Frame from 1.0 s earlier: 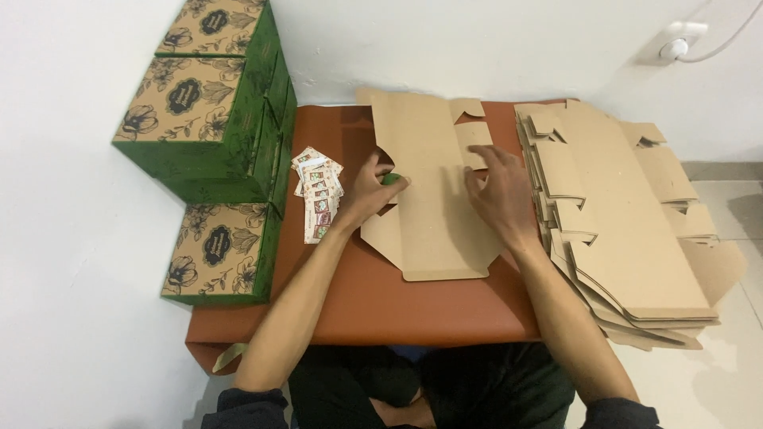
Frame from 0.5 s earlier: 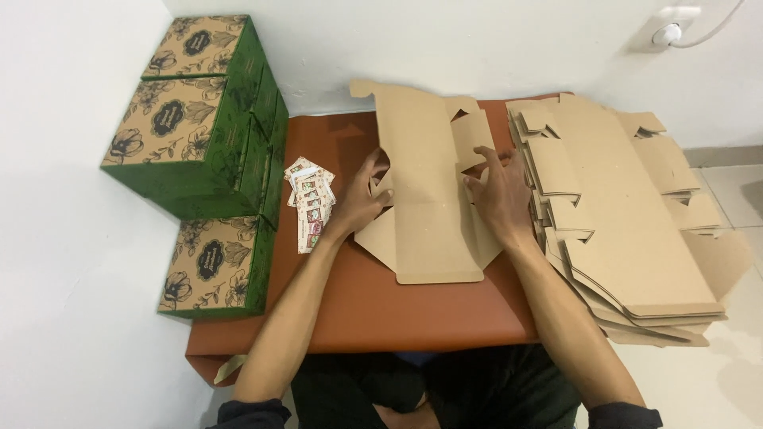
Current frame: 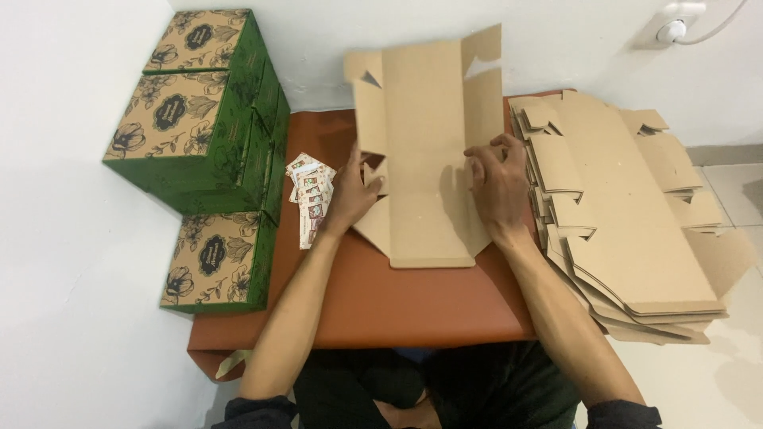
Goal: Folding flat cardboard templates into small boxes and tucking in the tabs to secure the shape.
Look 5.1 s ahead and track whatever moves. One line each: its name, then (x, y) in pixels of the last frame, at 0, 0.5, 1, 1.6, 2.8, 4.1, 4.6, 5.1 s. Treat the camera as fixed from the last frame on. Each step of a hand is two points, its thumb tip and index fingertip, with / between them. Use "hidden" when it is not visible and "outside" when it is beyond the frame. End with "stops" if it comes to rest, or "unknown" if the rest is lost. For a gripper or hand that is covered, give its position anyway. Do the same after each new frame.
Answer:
left hand: (382, 179)/(363, 130) (388, 184)/(373, 144) (386, 184)/(373, 149) (388, 181)/(368, 149) (429, 222)/(437, 209) (430, 222)/(435, 215) (430, 215)/(431, 210) (384, 161)/(368, 197)
right hand: (476, 161)/(471, 155) (456, 179)/(457, 165) (463, 172)/(466, 164) (482, 177)/(491, 149) (455, 213)/(448, 209) (480, 237)/(468, 216) (460, 220)/(463, 217) (443, 220)/(440, 208)

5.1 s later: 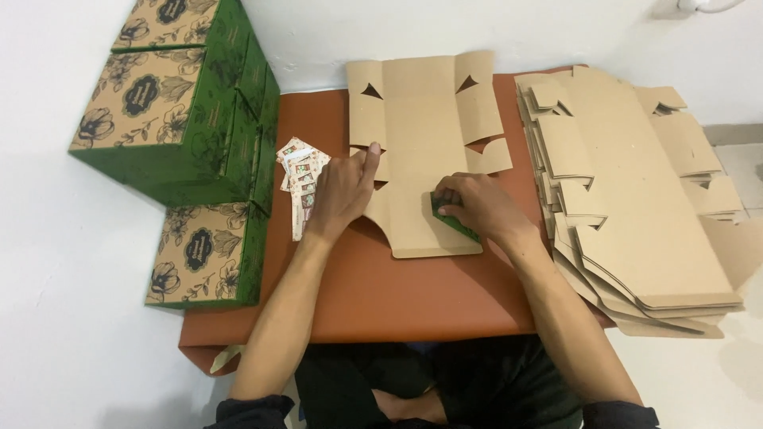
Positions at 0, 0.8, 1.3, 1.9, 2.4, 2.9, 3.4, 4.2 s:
left hand: (379, 150)/(363, 189) (399, 205)/(408, 189) (389, 194)/(392, 189) (386, 228)/(392, 224) (389, 246)/(394, 243) (419, 242)/(427, 197) (380, 218)/(384, 211) (413, 241)/(404, 234)
right hand: (443, 212)/(440, 199) (432, 206)/(433, 202) (434, 206)/(432, 199) (435, 205)/(433, 201) (435, 206)/(432, 201) (443, 221)/(431, 183) (486, 201)/(472, 194) (440, 245)/(442, 228)

